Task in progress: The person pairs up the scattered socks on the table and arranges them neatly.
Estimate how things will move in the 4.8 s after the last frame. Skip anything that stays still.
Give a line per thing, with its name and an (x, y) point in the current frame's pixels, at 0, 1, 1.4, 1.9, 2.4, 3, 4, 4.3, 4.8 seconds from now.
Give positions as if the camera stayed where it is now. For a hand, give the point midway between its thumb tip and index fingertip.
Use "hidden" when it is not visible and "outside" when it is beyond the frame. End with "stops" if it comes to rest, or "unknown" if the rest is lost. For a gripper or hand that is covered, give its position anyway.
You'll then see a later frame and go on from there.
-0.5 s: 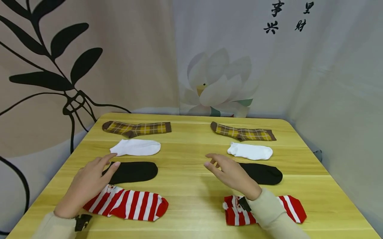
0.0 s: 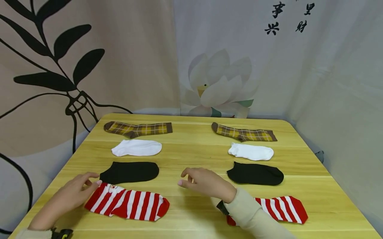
red and white striped Santa sock: (127, 203) (126, 206) (133, 205) (156, 199) (180, 202) (190, 200) (188, 203) (194, 209) (194, 209)
left hand: (98, 178) (98, 193) (100, 191) (118, 188) (143, 191) (152, 190) (174, 193) (194, 197) (216, 200)
right hand: (176, 180) (160, 201) (167, 199) (188, 190) (210, 191) (216, 192) (219, 190) (233, 188) (277, 190)

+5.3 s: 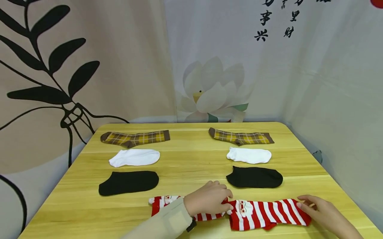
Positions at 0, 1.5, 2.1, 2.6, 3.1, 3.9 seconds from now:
red and white striped Santa sock: (269, 214) (269, 212) (272, 213) (262, 206) (234, 204) (195, 205)
left hand: (229, 205) (229, 207) (231, 205) (222, 197) (195, 195) (157, 198)
right hand: (291, 201) (294, 207) (299, 205) (293, 198) (268, 193) (228, 191)

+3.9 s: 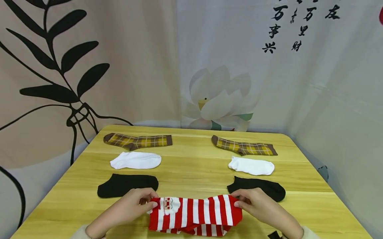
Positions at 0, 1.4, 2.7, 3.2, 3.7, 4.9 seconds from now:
red and white striped Santa sock: (195, 212) (188, 220) stops
left hand: (156, 202) (154, 212) (133, 185) (106, 169) (105, 167) (104, 180)
right hand: (229, 200) (221, 217) (207, 194) (178, 174) (156, 172) (153, 185)

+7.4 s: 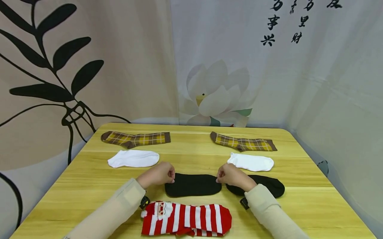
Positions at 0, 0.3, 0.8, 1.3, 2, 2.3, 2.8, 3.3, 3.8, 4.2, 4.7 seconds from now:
black ankle sock: (193, 185) (193, 185) (209, 188) stops
black ankle sock: (261, 183) (261, 183) (261, 183) (261, 183) (261, 183) (261, 183) (261, 183) (255, 181) (256, 182) (253, 182) (252, 180)
left hand: (170, 180) (169, 181) (174, 177) (196, 169) (218, 174) (223, 175) (224, 181) stops
right hand: (213, 180) (213, 179) (215, 179) (233, 173) (270, 176) (275, 178) (274, 183) (273, 185) (274, 186) (276, 183) (277, 180)

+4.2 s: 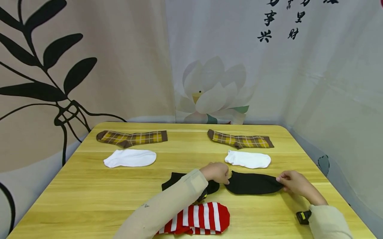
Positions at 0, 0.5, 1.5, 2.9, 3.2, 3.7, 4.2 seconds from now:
black ankle sock: (253, 183) (254, 181) (240, 176) (204, 175) (197, 179) (191, 182) (190, 183)
left hand: (222, 182) (222, 179) (210, 177) (176, 180) (169, 182) (163, 184) (163, 185)
right hand: (273, 180) (275, 177) (265, 170) (230, 169) (224, 171) (215, 176) (214, 180)

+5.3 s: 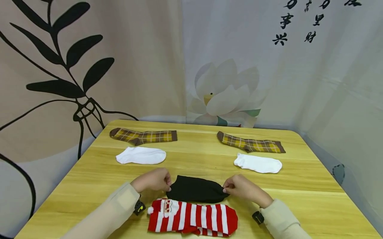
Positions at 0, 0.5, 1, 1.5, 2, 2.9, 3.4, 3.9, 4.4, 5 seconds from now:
left hand: (166, 189) (165, 184) (142, 165) (124, 152) (121, 147) (119, 148) (120, 155) (119, 158) stops
right hand: (220, 191) (218, 183) (203, 164) (185, 155) (168, 153) (164, 150) (161, 155) (161, 156) (161, 155) (162, 152)

